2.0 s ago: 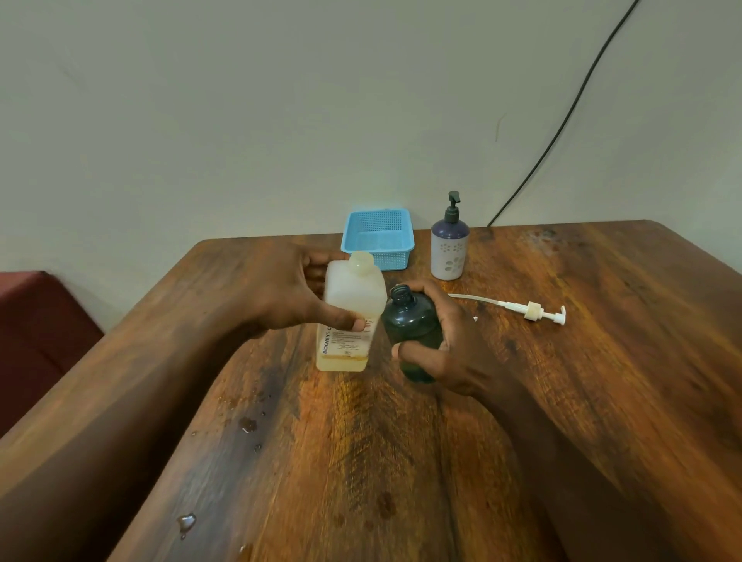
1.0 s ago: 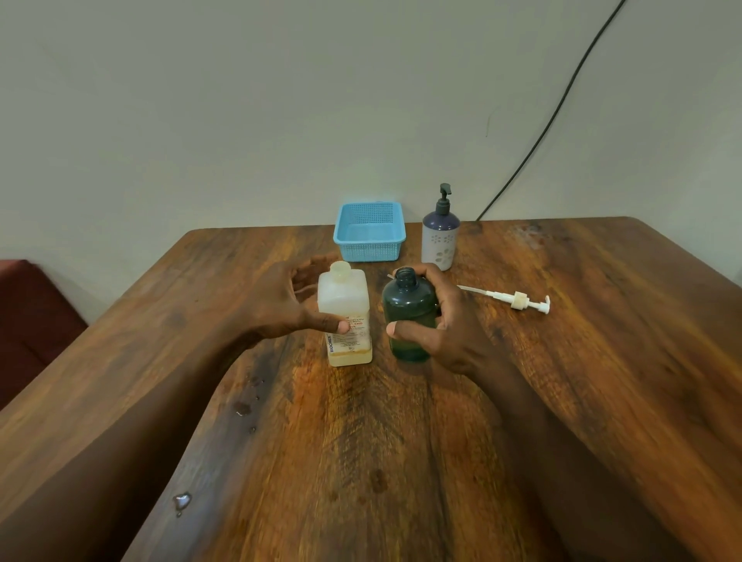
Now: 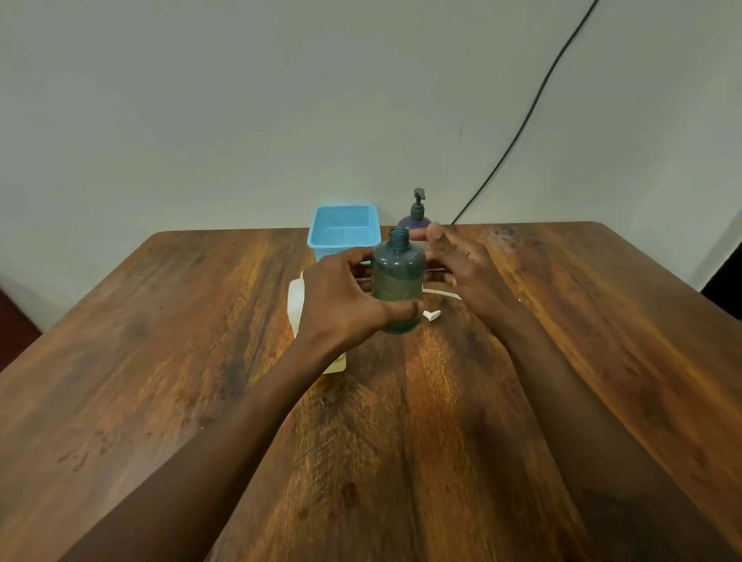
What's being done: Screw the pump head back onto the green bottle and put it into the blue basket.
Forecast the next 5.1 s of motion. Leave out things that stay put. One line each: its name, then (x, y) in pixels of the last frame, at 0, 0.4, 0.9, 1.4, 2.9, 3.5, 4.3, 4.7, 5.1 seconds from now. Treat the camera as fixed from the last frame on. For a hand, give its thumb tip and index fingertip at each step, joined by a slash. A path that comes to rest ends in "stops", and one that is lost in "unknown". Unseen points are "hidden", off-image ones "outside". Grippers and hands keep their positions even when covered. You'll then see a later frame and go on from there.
green bottle: (398, 282) (395, 278) (393, 275) (398, 287) (411, 304) (406, 290) (400, 290) (402, 290) (397, 282)
white pump head: (430, 314) (425, 302) (425, 287) (479, 232) (444, 222) (419, 224) (407, 218) (417, 223) (409, 215)
left hand: (422, 299)/(383, 244) (418, 295)/(379, 240) (421, 291)/(377, 237) (422, 300)/(377, 249) (432, 318)/(399, 271) (431, 301)/(393, 258) (423, 296)/(391, 245) (424, 301)/(383, 250) (421, 292)/(382, 241)
right hand: (421, 237)/(410, 239) (404, 304)/(418, 299) (414, 291)/(428, 286) (472, 231)/(472, 233) (437, 233)/(433, 221) (395, 238)/(418, 224) (393, 241)/(401, 219) (380, 239)/(423, 232) (396, 240)/(404, 180)

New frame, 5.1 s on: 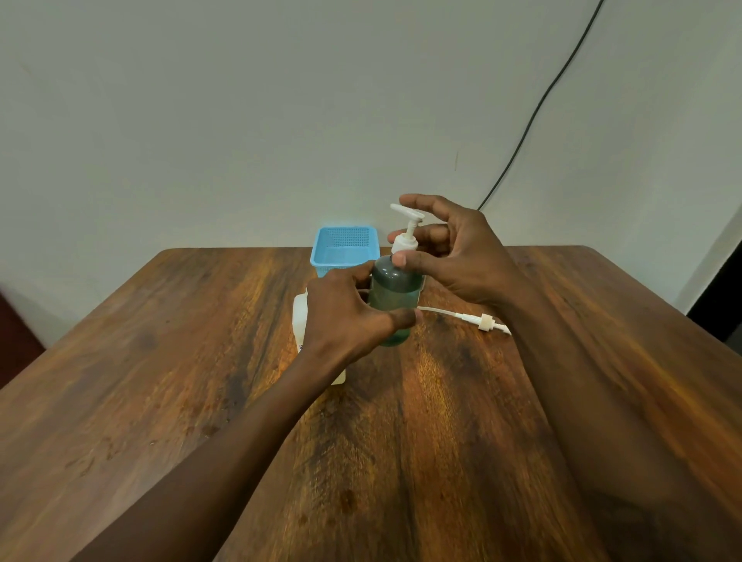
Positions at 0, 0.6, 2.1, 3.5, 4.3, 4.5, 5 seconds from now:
white pump head: (407, 236) (410, 236) (406, 225) (405, 231) (405, 224) stops
left hand: (417, 307)/(382, 260) (419, 309)/(384, 263) (421, 303)/(389, 260) (413, 304)/(390, 262) (420, 292)/(387, 255) stops
right hand: (395, 259)/(402, 205) (389, 255)/(405, 239) (396, 235)/(411, 198) (408, 246)/(400, 228) (413, 229)/(409, 201) (411, 230)/(408, 199) (404, 240)/(405, 186)

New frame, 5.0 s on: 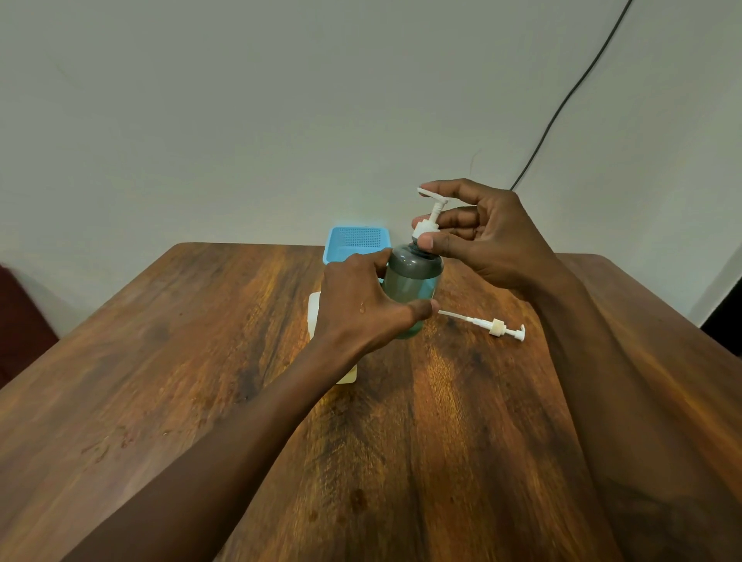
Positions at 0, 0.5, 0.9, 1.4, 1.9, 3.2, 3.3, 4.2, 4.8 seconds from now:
green bottle: (410, 289) (412, 294) (415, 285) (417, 289) (418, 289) (419, 282) (420, 281) (422, 273) (395, 211)
white pump head: (428, 224) (425, 230) (426, 219) (430, 220) (426, 224) (427, 216) (429, 217) (434, 212) (401, 151)
left hand: (437, 296)/(404, 253) (441, 301)/(407, 259) (442, 291)/(408, 253) (445, 292)/(408, 254) (444, 292)/(411, 257) (443, 286)/(410, 248) (444, 285)/(411, 246) (447, 278)/(413, 236) (414, 212)/(388, 183)
right hand: (424, 242)/(426, 188) (419, 252)/(424, 204) (420, 231)/(420, 190) (402, 233)/(440, 192) (420, 236)/(427, 178) (430, 231)/(431, 186) (426, 231)/(431, 184) (428, 171)/(416, 176) (383, 186)/(393, 163)

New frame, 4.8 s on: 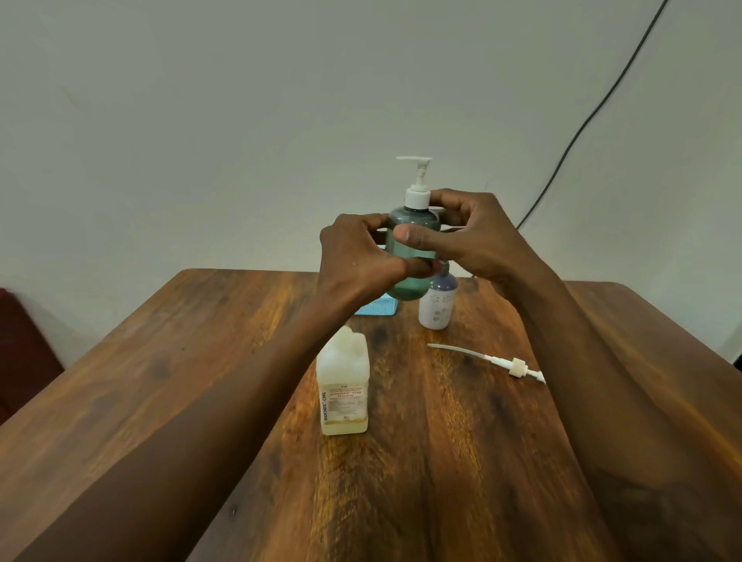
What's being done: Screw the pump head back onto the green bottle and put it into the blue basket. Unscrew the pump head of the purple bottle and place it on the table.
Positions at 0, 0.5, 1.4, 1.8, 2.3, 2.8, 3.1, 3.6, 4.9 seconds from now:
green bottle: (412, 253) (373, 232) (355, 260) stops
white pump head: (419, 190) (378, 192) (356, 233) stops
purple bottle with white label: (437, 299) (437, 299) (437, 299) (437, 299) (437, 299) (437, 301) (447, 287) (489, 310) (490, 357)
dark grey pump head with yellow tube: hidden hidden (447, 266) (447, 266) (446, 262) (445, 258) (460, 242) (498, 232) (504, 249)
left hand: (432, 254)/(403, 221) (387, 236)/(368, 219) (362, 262)/(346, 254) (357, 256)/(340, 251) (419, 268)/(404, 235) (444, 282)/(427, 250) (455, 271)/(432, 241) (544, 290)/(487, 247) (549, 354)/(495, 300)
right hand: (400, 228)/(409, 201) (359, 212)/(376, 199) (344, 251)/(361, 241) (348, 249)/(369, 239) (403, 237)/(412, 226) (440, 257)/(437, 248) (461, 233)/(457, 220) (496, 217)/(506, 207) (484, 269)/(511, 277)

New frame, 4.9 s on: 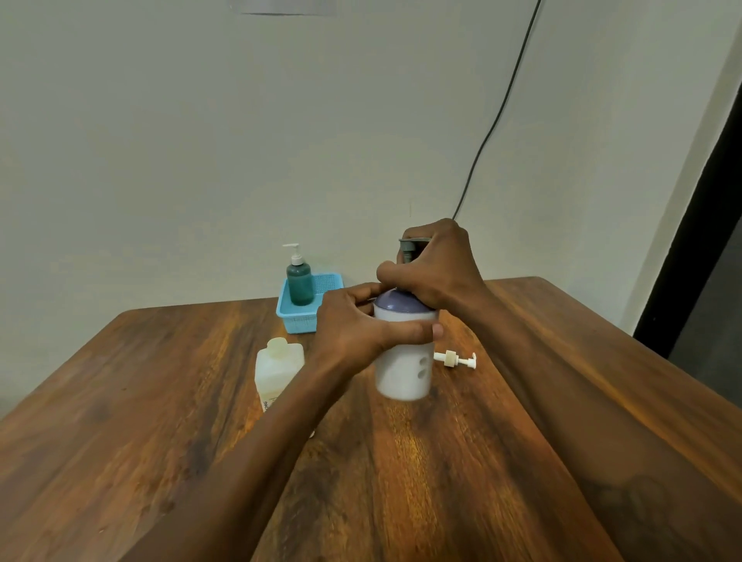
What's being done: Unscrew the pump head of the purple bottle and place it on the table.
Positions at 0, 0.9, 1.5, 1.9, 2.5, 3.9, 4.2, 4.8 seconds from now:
purple bottle with white label: (405, 344) (379, 308) (373, 327) (371, 319) (365, 327) (365, 361) stops
dark grey pump head with yellow tube: (409, 253) (398, 230) (380, 237) (368, 239) (375, 251) (434, 296) (430, 375) (422, 387)
left hand: (438, 330)/(399, 294) (412, 295)/(334, 245) (389, 315)/(369, 290) (379, 300)/(360, 279) (387, 307)/(354, 278) (388, 352)/(357, 334) (390, 354)/(360, 334) (389, 359)/(357, 332)
right hand: (385, 269)/(410, 273) (351, 223)/(377, 255) (351, 264)/(375, 276) (340, 256)/(362, 261) (364, 275)/(365, 227) (421, 310)/(426, 293) (423, 381)/(426, 374) (411, 397)/(421, 378)

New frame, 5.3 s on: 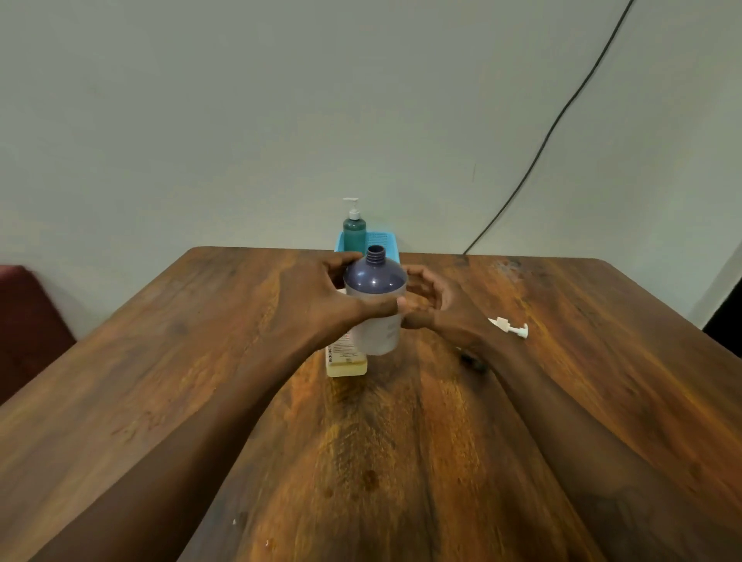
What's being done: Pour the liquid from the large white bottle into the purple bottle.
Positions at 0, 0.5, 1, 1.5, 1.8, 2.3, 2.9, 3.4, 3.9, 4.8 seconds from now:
large white bottle: (344, 348) (330, 326) (377, 283) (424, 254) (429, 257) (429, 253) (430, 254) (432, 253) (440, 249) (443, 250)
purple bottle with white label: (376, 304) (278, 319) (335, 305) (386, 302) (391, 305) (394, 305) (393, 306) (394, 305) stops
left hand: (390, 300)/(363, 260) (299, 316)/(275, 277) (365, 304)/(339, 270) (410, 307)/(389, 264) (417, 308)/(398, 266) (421, 309)/(400, 270) (420, 306)/(397, 271) (422, 305)/(398, 271) (425, 303)/(403, 266) (428, 305)/(403, 267)
right hand: (390, 316)/(393, 271) (321, 339)/(341, 284) (366, 297)/(395, 248) (424, 288)/(428, 243) (431, 289)/(427, 248) (433, 283)/(424, 247) (437, 288)/(421, 243) (441, 284)/(426, 244) (440, 281)/(429, 242) (458, 281)/(433, 242)

